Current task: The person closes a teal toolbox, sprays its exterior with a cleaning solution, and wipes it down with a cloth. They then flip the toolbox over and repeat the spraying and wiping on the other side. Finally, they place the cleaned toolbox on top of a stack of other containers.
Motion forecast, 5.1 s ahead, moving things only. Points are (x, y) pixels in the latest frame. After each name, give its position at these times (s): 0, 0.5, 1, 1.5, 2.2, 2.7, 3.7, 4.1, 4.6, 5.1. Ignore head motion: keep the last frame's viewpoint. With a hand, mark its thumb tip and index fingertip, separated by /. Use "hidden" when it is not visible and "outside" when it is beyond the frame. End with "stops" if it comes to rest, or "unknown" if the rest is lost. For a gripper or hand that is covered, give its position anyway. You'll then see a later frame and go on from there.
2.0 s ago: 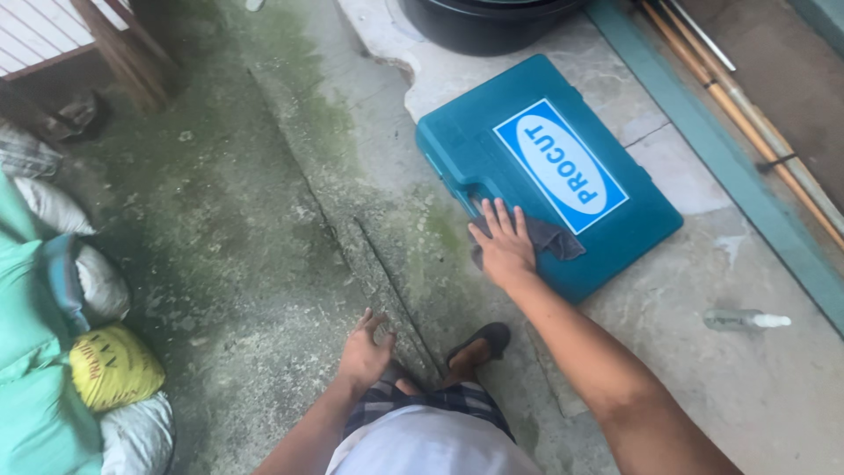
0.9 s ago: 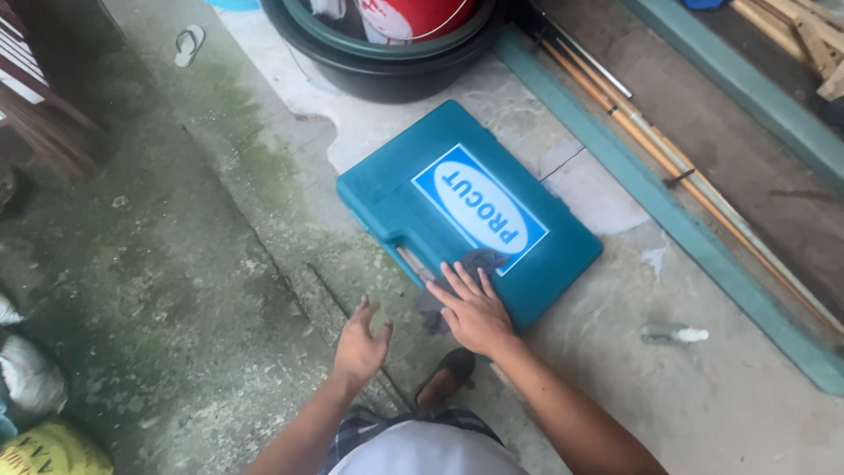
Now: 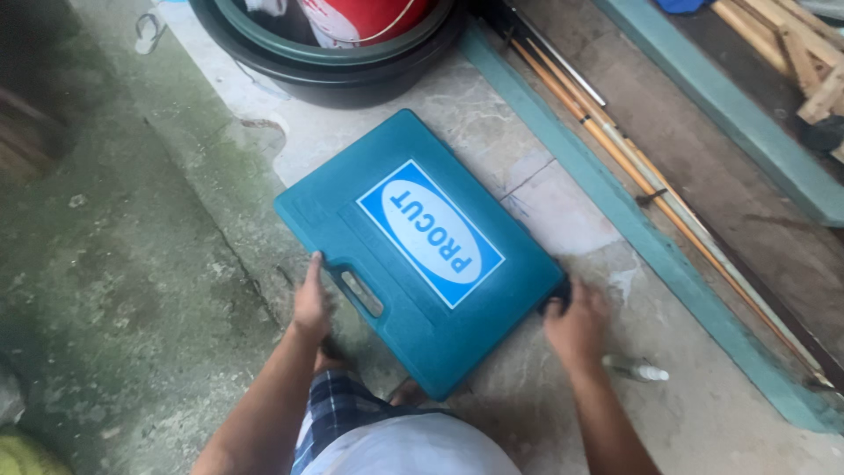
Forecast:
teal plastic toolbox: (419, 248) (424, 247) (427, 257) (403, 278) (446, 262) (473, 231) (473, 184) (477, 194) (468, 197) (464, 197)
dark grey cloth: (559, 296) (575, 341) stops
small clear spray bottle: (636, 369) (636, 369) (636, 369) (636, 369) hidden hidden (652, 377) (684, 362) (692, 354) (676, 373)
left hand: (317, 254)/(329, 270) (304, 268)/(314, 279) (279, 281)/(301, 289) (272, 243)/(309, 235) (279, 162)/(280, 152) (332, 99)/(316, 108) (604, 266)/(617, 217) (593, 260)/(599, 211) (584, 253)/(588, 205) (573, 262)/(585, 210)
right hand: (556, 300)/(575, 276) (353, 335)/(352, 295) (346, 313)/(353, 284) (334, 302)/(360, 288) (395, 262)/(420, 270) (475, 195)/(483, 161) (619, 374)/(644, 375) (655, 353)/(667, 347) (727, 323)/(655, 319) (711, 323)/(643, 339)

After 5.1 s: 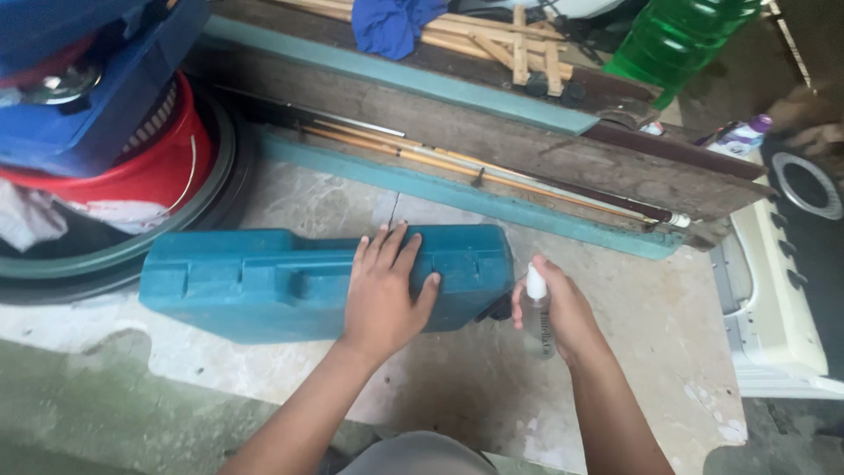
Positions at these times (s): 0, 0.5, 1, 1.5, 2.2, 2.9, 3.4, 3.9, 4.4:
teal plastic toolbox: (326, 281) (323, 282) (328, 285) (330, 288) (335, 286) (343, 300) stops
small clear spray bottle: (539, 311) (537, 324) (533, 327) (533, 339) (491, 344) (441, 339) (414, 360) (342, 356) (289, 354)
left hand: (433, 278)/(414, 235) (430, 281)/(412, 234) (428, 290)/(410, 241) (386, 289)/(367, 244) (369, 293)/(351, 246) (204, 277)/(185, 242) (177, 289)/(165, 257) (139, 307)/(129, 270) (127, 319)/(118, 279)
right hand: (543, 253)/(517, 292) (539, 267)/(516, 307) (536, 269)/(512, 310) (537, 283)/(511, 320) (489, 287)/(467, 328) (421, 298)/(419, 337) (396, 308)/(385, 351) (315, 298)/(309, 345) (246, 310)/(257, 352)

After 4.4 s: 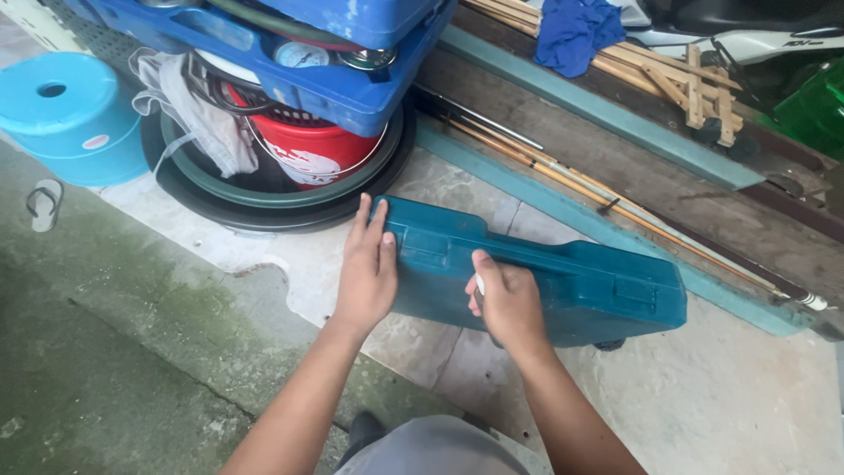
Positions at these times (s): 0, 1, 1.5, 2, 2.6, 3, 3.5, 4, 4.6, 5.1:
teal plastic toolbox: (521, 277) (515, 281) (514, 281) (549, 241) stops
dark grey cloth: (609, 344) (609, 344) (609, 344) (609, 344) (609, 344) (609, 344) (609, 344) (609, 344) (582, 308) (707, 294)
small clear spray bottle: (485, 303) (447, 295) (427, 290) (458, 319) (490, 349) (629, 396) (675, 385) (655, 393) stops
left hand: (388, 235)/(382, 202) (367, 238)/(374, 209) (347, 233)/(364, 209) (338, 233)/(360, 216) (375, 291)/(376, 252) (534, 361)/(543, 333) (618, 367)/(612, 346) (617, 363)/(610, 342) (580, 367)/(564, 349) (583, 271)/(581, 252)
right hand: (481, 254)/(472, 292) (429, 250)/(423, 288) (420, 238)/(414, 278) (396, 248)/(392, 285) (478, 319)/(473, 338) (649, 378)/(625, 383) (680, 367)/(676, 369) (669, 362)/(668, 361) (600, 305)/(603, 302) (715, 280)/(704, 272)

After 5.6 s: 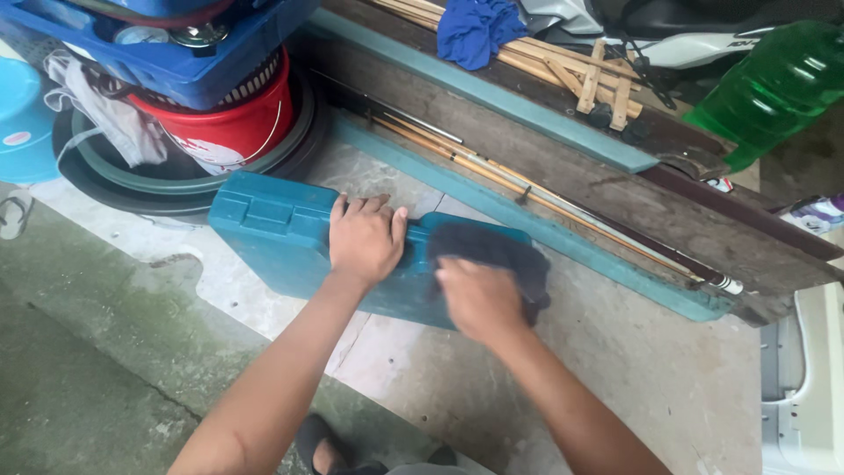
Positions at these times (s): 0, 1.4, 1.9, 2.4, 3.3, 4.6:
dark grey cloth: (492, 261) (506, 285) (478, 268) (500, 262) (501, 267) (502, 287)
right hand: (442, 278)/(442, 263) (487, 306)/(499, 279) (407, 292)/(428, 251) (454, 290)/(481, 262) (467, 294)/(486, 270) (489, 298)/(499, 273)

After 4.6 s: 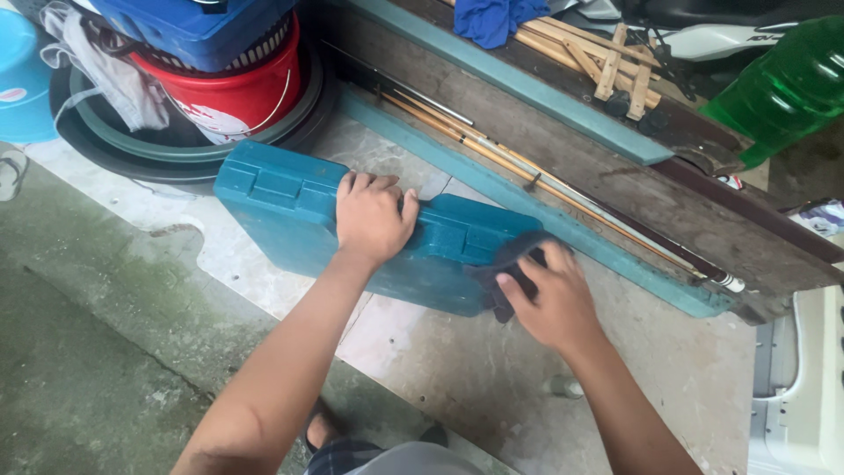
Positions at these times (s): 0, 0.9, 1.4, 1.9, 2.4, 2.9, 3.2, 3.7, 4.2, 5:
teal plastic toolbox: (376, 231) (375, 232) (375, 231) (376, 232) (364, 236) (360, 240) (340, 229) (334, 212) (331, 207) (311, 218)
dark grey cloth: (517, 268) (514, 270) (514, 269) (513, 250) (482, 254) (451, 256) (446, 251) (467, 244) (457, 241) (441, 255)
left hand: (413, 193)/(401, 199) (414, 193)/(401, 198) (414, 194)/(400, 202) (416, 193)/(401, 201) (367, 159)/(376, 184) (291, 162)/(292, 161) (292, 162)/(290, 158) (298, 163)/(296, 148) (300, 165)/(297, 149) (254, 154)/(275, 152)
right hand: (501, 279)/(512, 255) (508, 256)/(517, 252) (511, 259)/(518, 257) (493, 269)/(502, 259) (395, 281)/(400, 242) (337, 274)/(351, 221) (332, 276)/(357, 223) (388, 282)/(415, 239) (366, 279)/(391, 232) (350, 264)/(364, 246)

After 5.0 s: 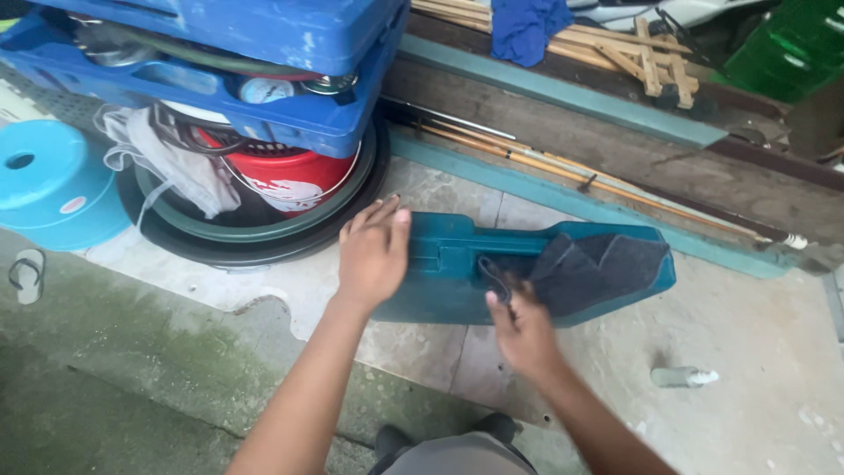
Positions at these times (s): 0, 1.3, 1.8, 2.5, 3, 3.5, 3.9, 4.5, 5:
teal plastic toolbox: (508, 268) (488, 283) (488, 283) (488, 283) (488, 283) (496, 276) (505, 267) (515, 256) (515, 253)
dark grey cloth: (583, 273) (427, 272) (405, 270) (428, 280) (410, 266) (486, 273) (549, 270) (654, 310) (654, 310)
left hand: (402, 216)/(406, 210) (321, 207)/(368, 189) (267, 222)/(320, 206) (288, 213)/(330, 205) (311, 205)/(332, 195) (393, 206)/(386, 186) (387, 217)/(355, 188) (350, 228)/(369, 209) (339, 229)/(369, 220)
right hand: (492, 300)/(493, 280) (357, 312)/(386, 237) (326, 313)/(327, 277) (408, 303)/(428, 248) (331, 286)/(322, 253) (489, 244)/(502, 224) (586, 249)/(588, 228) (704, 261)/(734, 243) (647, 251)/(632, 238)

